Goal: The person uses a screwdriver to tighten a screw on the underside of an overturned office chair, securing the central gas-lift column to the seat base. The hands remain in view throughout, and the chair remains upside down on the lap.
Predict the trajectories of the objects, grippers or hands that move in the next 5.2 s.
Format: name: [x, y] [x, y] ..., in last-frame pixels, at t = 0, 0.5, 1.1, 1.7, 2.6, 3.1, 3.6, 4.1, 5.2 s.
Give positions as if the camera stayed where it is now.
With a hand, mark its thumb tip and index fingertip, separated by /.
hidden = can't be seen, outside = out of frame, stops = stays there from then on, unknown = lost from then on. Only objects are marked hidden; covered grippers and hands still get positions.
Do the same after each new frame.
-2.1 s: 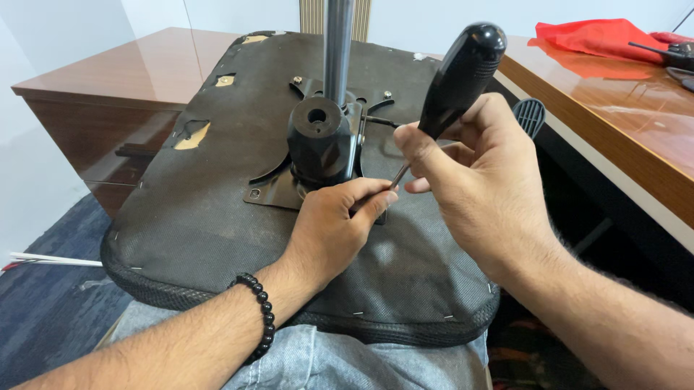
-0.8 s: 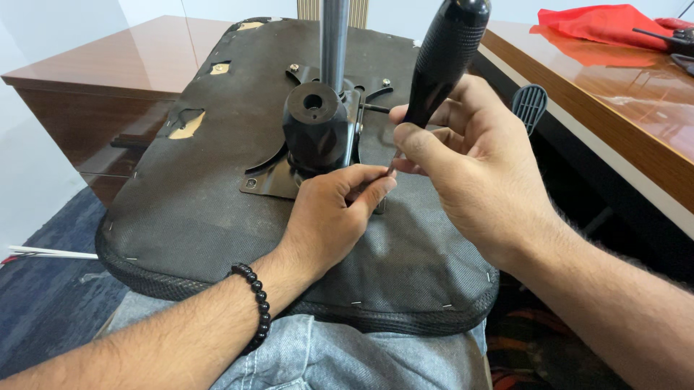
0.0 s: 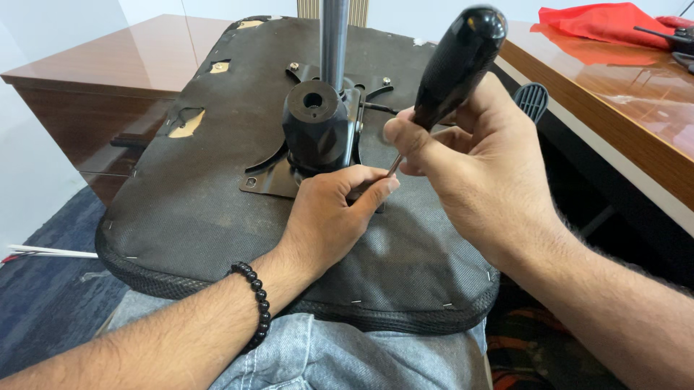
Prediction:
black-handled screwdriver: [437, 97] [431, 86] [408, 88] [444, 91] [435, 89] [434, 89] [427, 87] [429, 82] [435, 86]
right hand: [395, 131]/[409, 117] [411, 121]/[416, 95] [401, 125]/[398, 104] [410, 116]/[435, 101] [403, 119]/[423, 109] [406, 115]/[425, 105] [406, 114]/[414, 98] [418, 110]/[417, 82] [407, 115]/[411, 111]

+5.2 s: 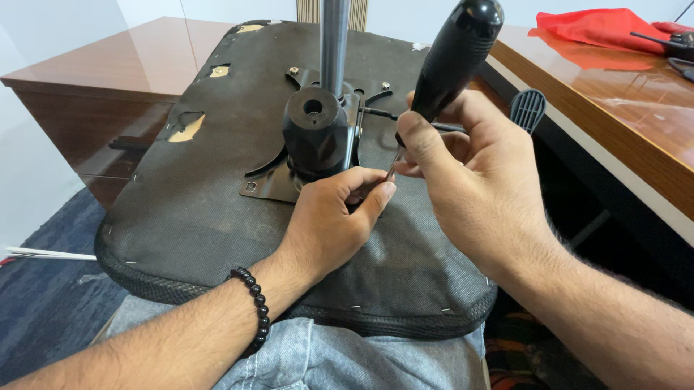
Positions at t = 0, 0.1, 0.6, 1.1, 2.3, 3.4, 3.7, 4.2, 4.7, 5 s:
black-handled screwdriver: [434, 94] [433, 93] [434, 88] [429, 90] [423, 96] [425, 92] [421, 93] [404, 96] [441, 95] [438, 90]
right hand: [407, 124]/[410, 119] [412, 120]/[405, 108] [411, 120]/[406, 115] [412, 123]/[407, 111] [398, 130]/[422, 113] [408, 122]/[443, 95] [397, 124]/[424, 108] [388, 135]/[411, 110] [410, 109]/[445, 100] [412, 111]/[420, 104]

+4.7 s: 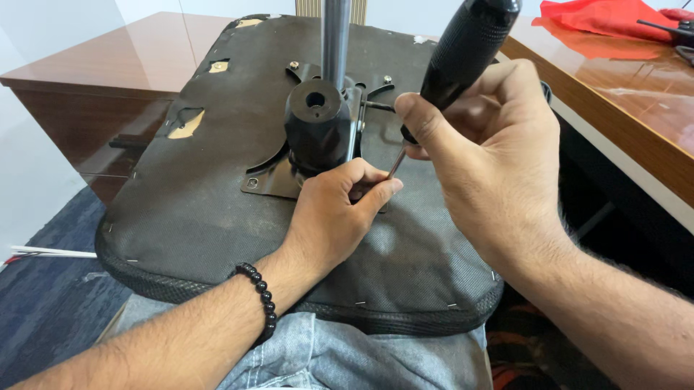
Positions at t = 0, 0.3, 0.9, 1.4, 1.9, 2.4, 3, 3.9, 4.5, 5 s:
black-handled screwdriver: [444, 83] [441, 79] [434, 81] [444, 87] [442, 83] [433, 80] [431, 89] [416, 84] [408, 95] [381, 100]
left hand: [395, 186]/[388, 185] [398, 188]/[388, 189] [394, 190]/[386, 190] [395, 192]/[389, 188] [396, 190]/[392, 185] [396, 189]/[391, 185] [394, 191]/[395, 188] [393, 185]/[400, 174] [385, 190]/[385, 198] [390, 189]/[396, 191]
right hand: [412, 99]/[448, 89] [414, 100]/[422, 94] [416, 116]/[427, 93] [409, 108]/[434, 91] [410, 107]/[425, 104] [413, 106]/[438, 82] [403, 116]/[425, 94] [406, 113]/[399, 99] [390, 144]/[387, 127] [376, 147]/[371, 121]

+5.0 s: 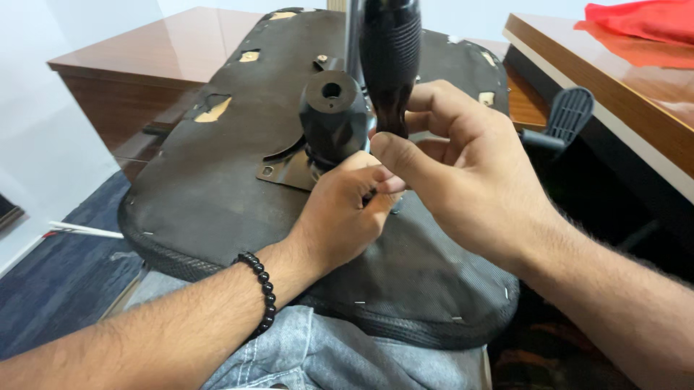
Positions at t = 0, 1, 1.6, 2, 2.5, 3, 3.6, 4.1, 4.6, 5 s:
black-handled screwdriver: [389, 95] [334, 105] [379, 89] [421, 83] [416, 106] [403, 109] [443, 99] [416, 86] [449, 95] [462, 99]
left hand: [398, 189]/[404, 192] [394, 187]/[387, 192] [396, 188]/[402, 180] [378, 173]/[376, 164] [375, 178]/[374, 177] [392, 184]/[388, 180] [393, 179]/[392, 180] [394, 180]/[393, 184] [393, 185]/[395, 182] [385, 187]/[391, 176]
right hand: [381, 144]/[379, 117] [354, 146]/[350, 120] [385, 135]/[373, 123] [398, 124]/[390, 110] [378, 144]/[387, 122] [383, 154]/[400, 122] [410, 135]/[415, 115] [393, 127]/[394, 119] [422, 131]/[417, 109] [413, 124]/[423, 105]

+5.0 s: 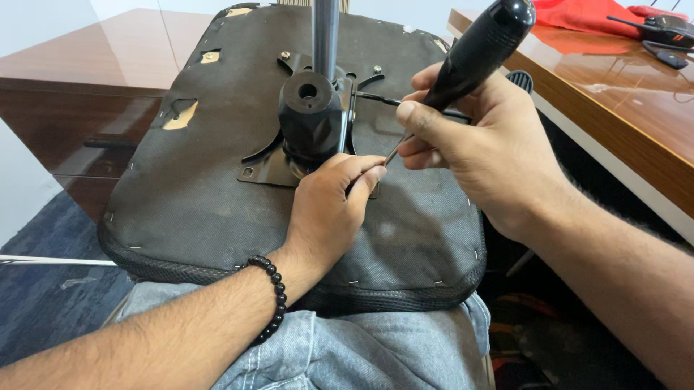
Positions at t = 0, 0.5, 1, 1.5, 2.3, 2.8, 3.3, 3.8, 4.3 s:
black-handled screwdriver: [450, 86] [441, 80] [422, 80] [433, 85] [418, 90] [438, 98] [446, 87] [445, 90] [434, 89]
right hand: [407, 111]/[413, 94] [401, 112]/[413, 101] [391, 109]/[416, 105] [404, 120]/[401, 94] [402, 128]/[396, 97] [404, 131]/[403, 96] [408, 114]/[413, 103] stops

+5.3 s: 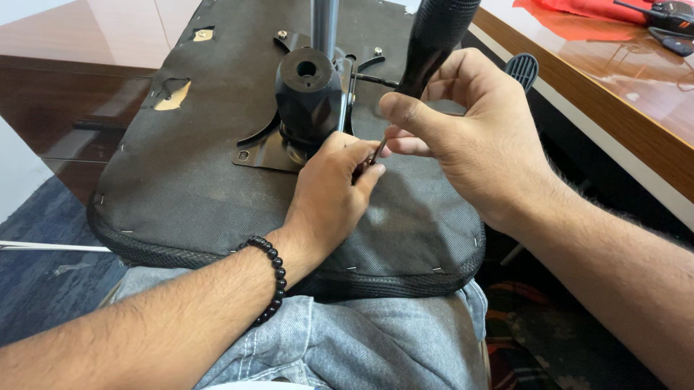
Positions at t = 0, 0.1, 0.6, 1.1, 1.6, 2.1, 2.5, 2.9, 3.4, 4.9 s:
black-handled screwdriver: [420, 69] [422, 67] [425, 66] [435, 74] [427, 65] [430, 69] [437, 67] [431, 66] [422, 68] [450, 73]
left hand: [383, 172]/[381, 153] [379, 170]/[381, 155] [386, 176]/[378, 151] [378, 170]/[382, 149] [379, 168]/[381, 141] [388, 173]/[381, 149] [377, 167]/[380, 128] [377, 167]/[378, 153] [383, 173]/[378, 151] [381, 167]/[383, 145]
right hand: [392, 103]/[406, 91] [394, 102]/[407, 87] [393, 103]/[403, 91] [393, 106]/[394, 96] [394, 103]/[397, 85] [395, 100]/[411, 90] [407, 96]/[408, 84] [411, 94]/[409, 70] [400, 94]/[410, 87] [403, 97]/[410, 88]

